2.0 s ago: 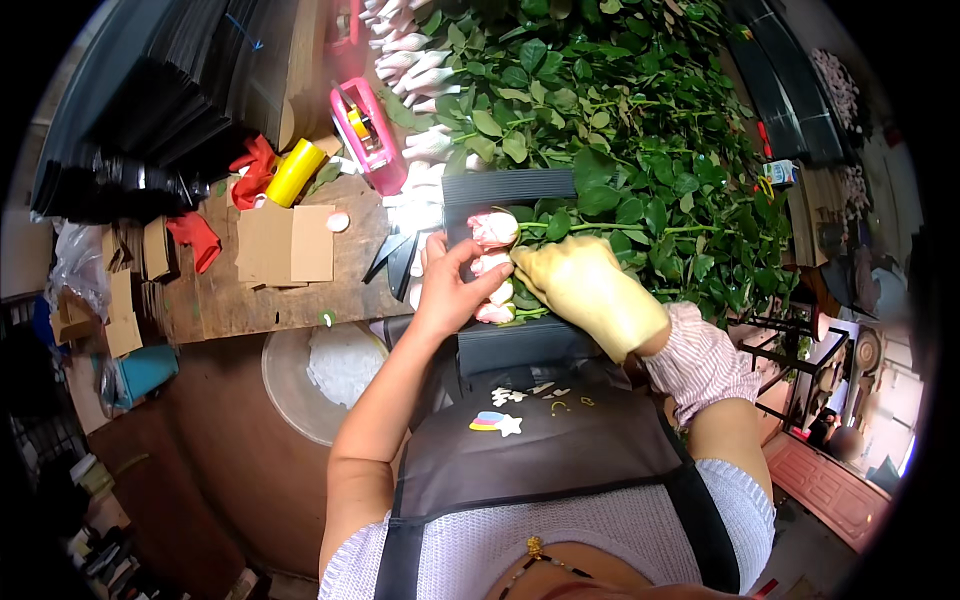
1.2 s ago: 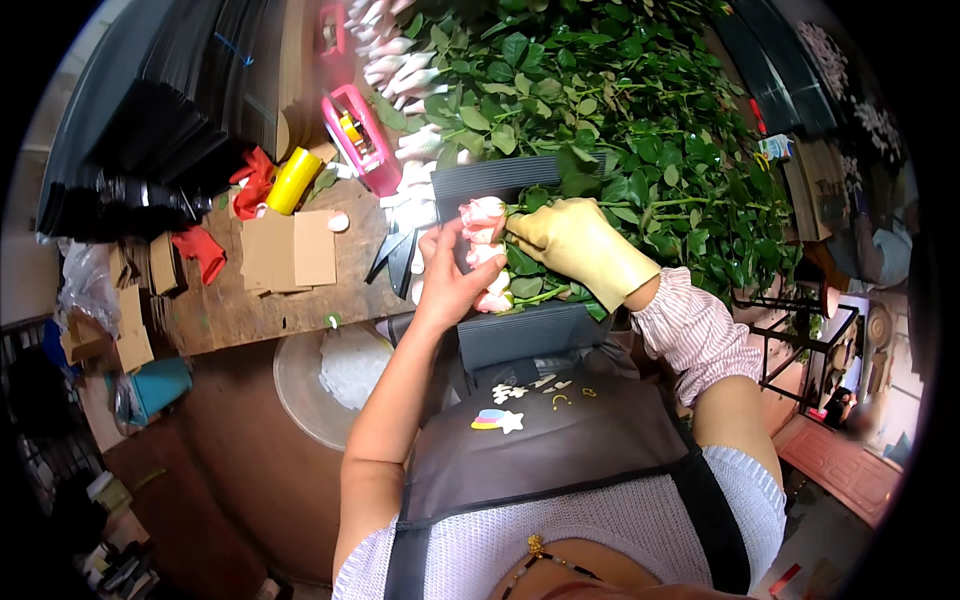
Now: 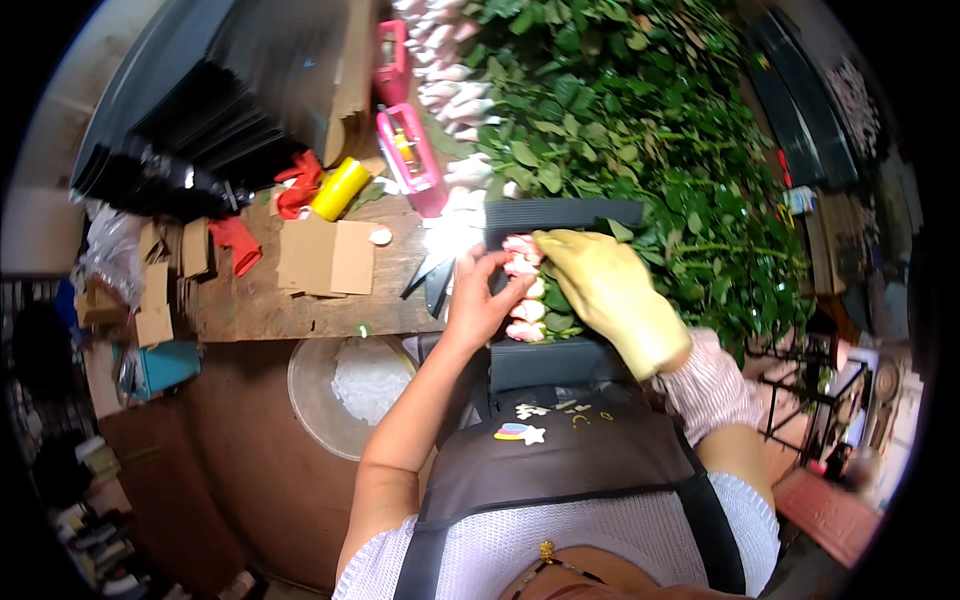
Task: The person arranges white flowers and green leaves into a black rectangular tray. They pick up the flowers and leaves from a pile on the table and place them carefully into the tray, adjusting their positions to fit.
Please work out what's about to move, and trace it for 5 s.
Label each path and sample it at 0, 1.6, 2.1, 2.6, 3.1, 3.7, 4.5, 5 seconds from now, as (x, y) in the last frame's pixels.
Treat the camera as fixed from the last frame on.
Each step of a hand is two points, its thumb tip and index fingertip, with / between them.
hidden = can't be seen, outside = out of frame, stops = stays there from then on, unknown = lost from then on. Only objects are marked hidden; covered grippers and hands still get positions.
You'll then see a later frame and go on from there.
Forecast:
black corrugated bouquet wrapper: (552, 292) (552, 292) (572, 305) (564, 288) (570, 291) (552, 281) stops
brown cardboard piece: (350, 258) (538, 289) (546, 286) hidden hidden hidden hidden hidden
black plier stapler: (432, 276) (432, 276) (432, 276) (432, 276) (432, 276) (444, 266) (485, 290) (470, 344)
left hand: (526, 281)/(510, 260) (540, 333)/(549, 251) (536, 318)/(543, 245) (537, 288)/(547, 270) (553, 304)/(566, 276) (458, 284)/(430, 256) (480, 316)/(470, 287) (455, 332)/(453, 318)
right hand: (565, 268)/(545, 237) (573, 303)/(595, 311) (610, 386)/(609, 355) (576, 264)/(576, 251) (574, 242)/(558, 213) (596, 293)/(567, 255) (615, 284)/(571, 252) (619, 277)/(570, 252)

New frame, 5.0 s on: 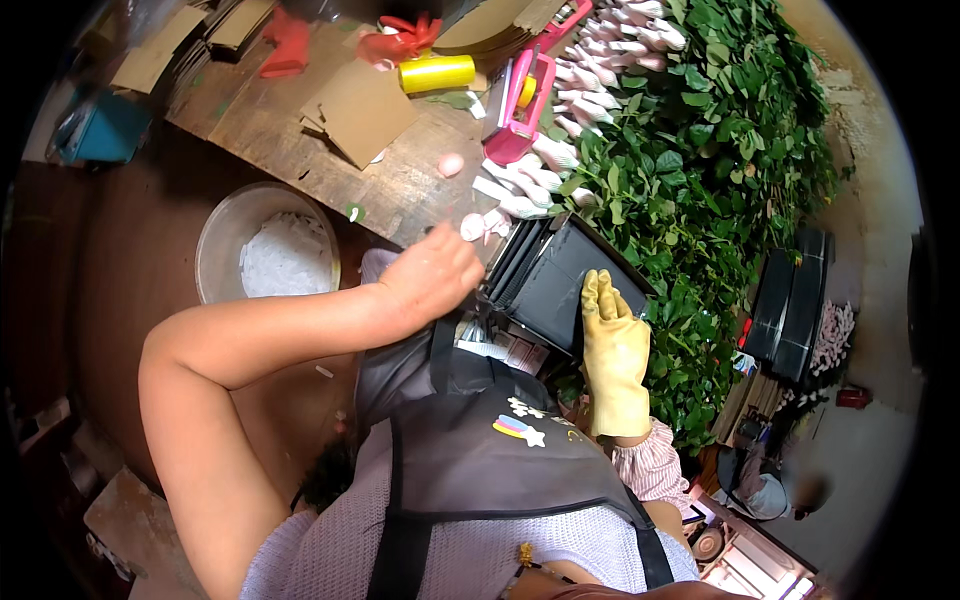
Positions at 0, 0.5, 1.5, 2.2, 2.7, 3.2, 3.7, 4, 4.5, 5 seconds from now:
black corrugated bouquet wrapper: (561, 285) (564, 286) (623, 302) (583, 293) (584, 294) (580, 291) (603, 298) (603, 298) (596, 298) (591, 302)
black plier stapler: (480, 295) (479, 289) (581, 310) (685, 345) (646, 371) (635, 361) (600, 280) (491, 216) (479, 216) (479, 216)
left hand: (455, 275)/(461, 260) (471, 260)/(471, 253) (527, 360)/(534, 265) (546, 332)/(601, 292) (550, 331)/(604, 293) (550, 328)/(606, 291) (537, 302)/(536, 206) (451, 237)/(471, 175) (493, 111)/(475, 119) (484, 141)/(464, 143)
right hand: (610, 319)/(588, 274) (606, 317)/(589, 272) (512, 370)/(586, 273) (621, 353)/(632, 329) (609, 399)/(621, 371) (598, 378)/(612, 364) (608, 348)/(623, 307) (636, 347)/(652, 322) (612, 354)/(625, 315) (627, 363)/(642, 329)

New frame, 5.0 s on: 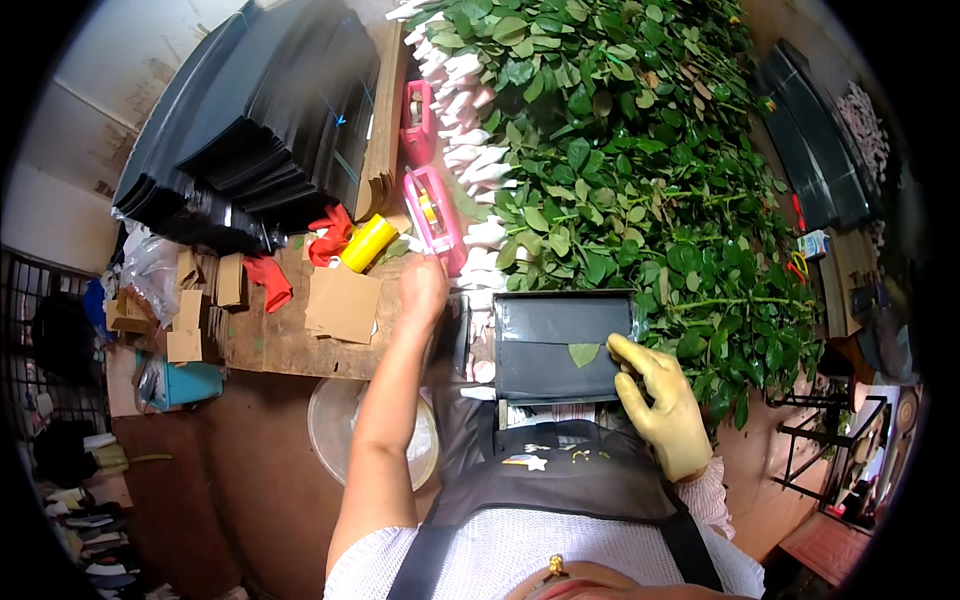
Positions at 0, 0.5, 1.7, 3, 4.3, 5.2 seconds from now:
left hand: (440, 262)/(431, 272) (541, 339)/(509, 351) (435, 259)/(445, 271) (505, 263)/(508, 244) (545, 330)/(512, 343) (439, 366)/(434, 365)
right hand: (623, 380)/(621, 340) (631, 387)/(629, 344) (480, 363)/(483, 363) (616, 394)/(606, 396) (630, 436)/(639, 433) (508, 370)/(504, 334)

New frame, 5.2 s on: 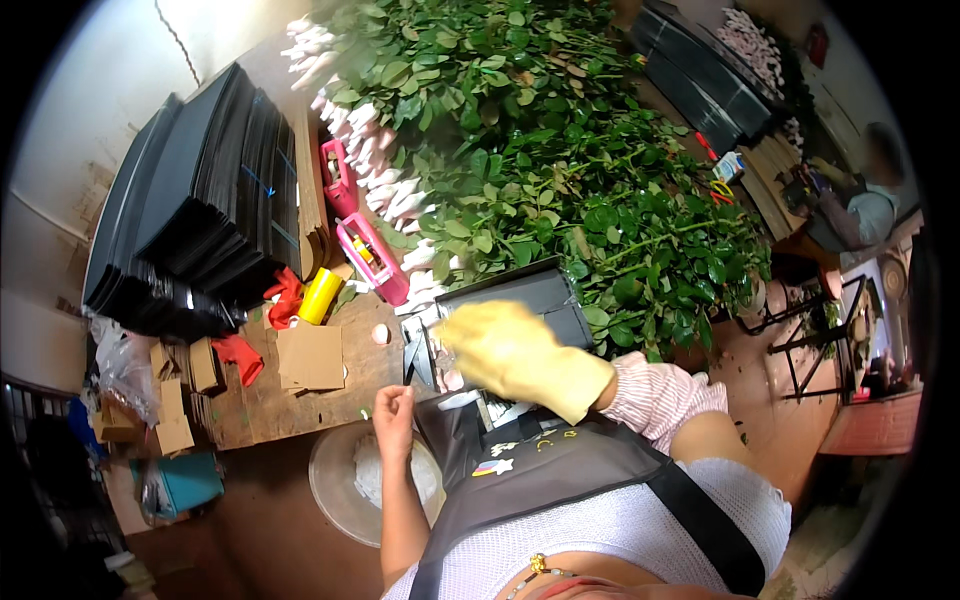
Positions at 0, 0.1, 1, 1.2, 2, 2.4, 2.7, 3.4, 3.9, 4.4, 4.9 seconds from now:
black corrugated bouquet wrapper: (513, 315) (514, 320) (727, 426) (763, 460) (757, 463) (671, 526) (614, 555) (598, 525) (598, 525) hidden hidden
left hand: (410, 389)/(406, 390) (420, 377)/(417, 377) (634, 451)/(722, 352) (693, 485)/(799, 409) (564, 351)/(581, 309) (549, 342)/(567, 312) (545, 326)/(563, 296) (531, 326)/(533, 289) (531, 357)/(519, 330) (464, 349)/(464, 337) (139, 288)/(117, 295)
right hand: (466, 363)/(452, 332) (458, 398)/(451, 369) (710, 403)/(681, 404) (739, 427)/(711, 416) (775, 497)/(760, 505) (667, 565)/(650, 577) (628, 582)/(611, 598) (666, 365)/(668, 333) (767, 367)/(775, 344) (548, 394)/(519, 332) (534, 388)/(505, 360)

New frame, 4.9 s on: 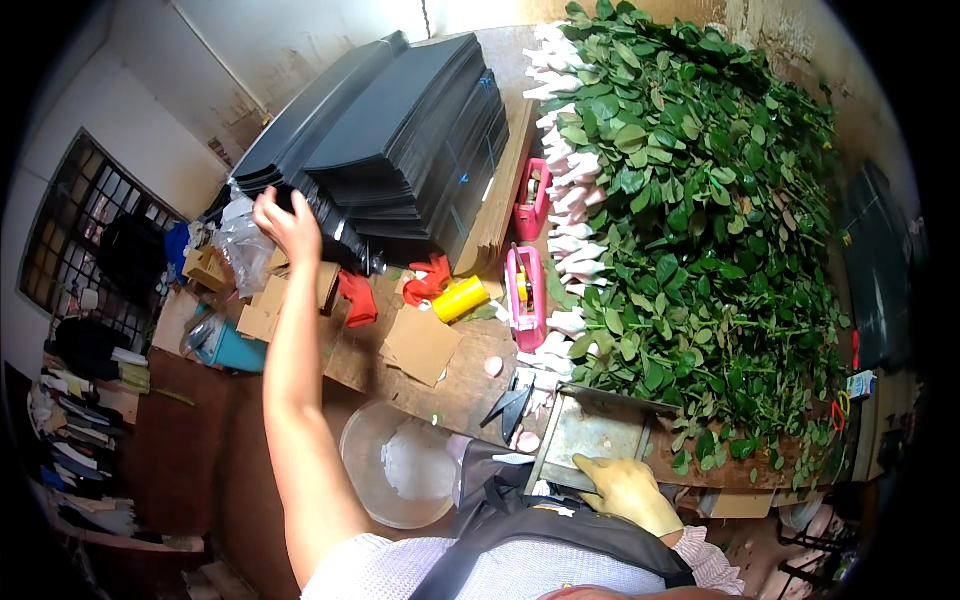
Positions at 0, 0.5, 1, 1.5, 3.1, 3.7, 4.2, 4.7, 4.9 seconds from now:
black corrugated wrapper sheet with clear film: hidden hidden hidden hidden (686, 351) (605, 443) (619, 456) (614, 438) (623, 430)
left hand: (297, 192)/(272, 186) (276, 163)/(263, 159) (284, 154)/(268, 152) (284, 159)/(265, 146) (577, 377)/(585, 389) (550, 447)/(517, 469) (593, 467)/(614, 417) stops
right hand: (585, 497)/(581, 460) (581, 498)/(579, 462) (577, 493)/(574, 461) (575, 492)/(572, 460) (832, 526)/(861, 509) (644, 414)/(641, 412) (629, 446)/(632, 420) (597, 484)/(589, 436) (589, 499)/(582, 473)

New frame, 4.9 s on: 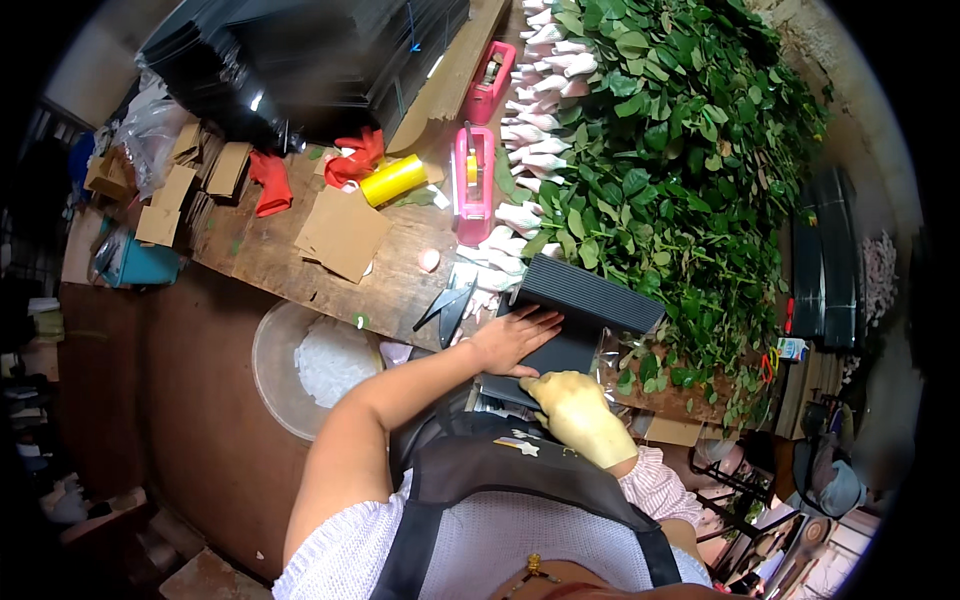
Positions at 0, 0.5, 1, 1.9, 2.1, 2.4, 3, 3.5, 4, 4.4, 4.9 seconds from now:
brown cardboard piece: (342, 234) (366, 235) (421, 264) (532, 341) (542, 341) (559, 332) (580, 357) stops
leafy rose with white net sleeve: hidden hidden hidden hidden hidden hidden hidden (589, 365) (569, 380) stops
left hand: (533, 373)/(552, 326) (372, 268)/(343, 217) (408, 278)/(398, 263) (470, 321)/(481, 314) (498, 345)/(512, 339) (495, 369)/(515, 353) (485, 366)/(518, 353) (496, 364)/(513, 321) (492, 374)/(505, 358) stops
right hand: (539, 415)/(530, 386) (557, 386)/(556, 339) (563, 375)/(564, 329) (527, 341)/(525, 348) (525, 338)/(525, 354) (538, 395)/(535, 383) (662, 247)/(665, 227) (677, 387)/(667, 371) (674, 254)/(669, 250) (633, 296)/(634, 286) (666, 222)/(665, 206)

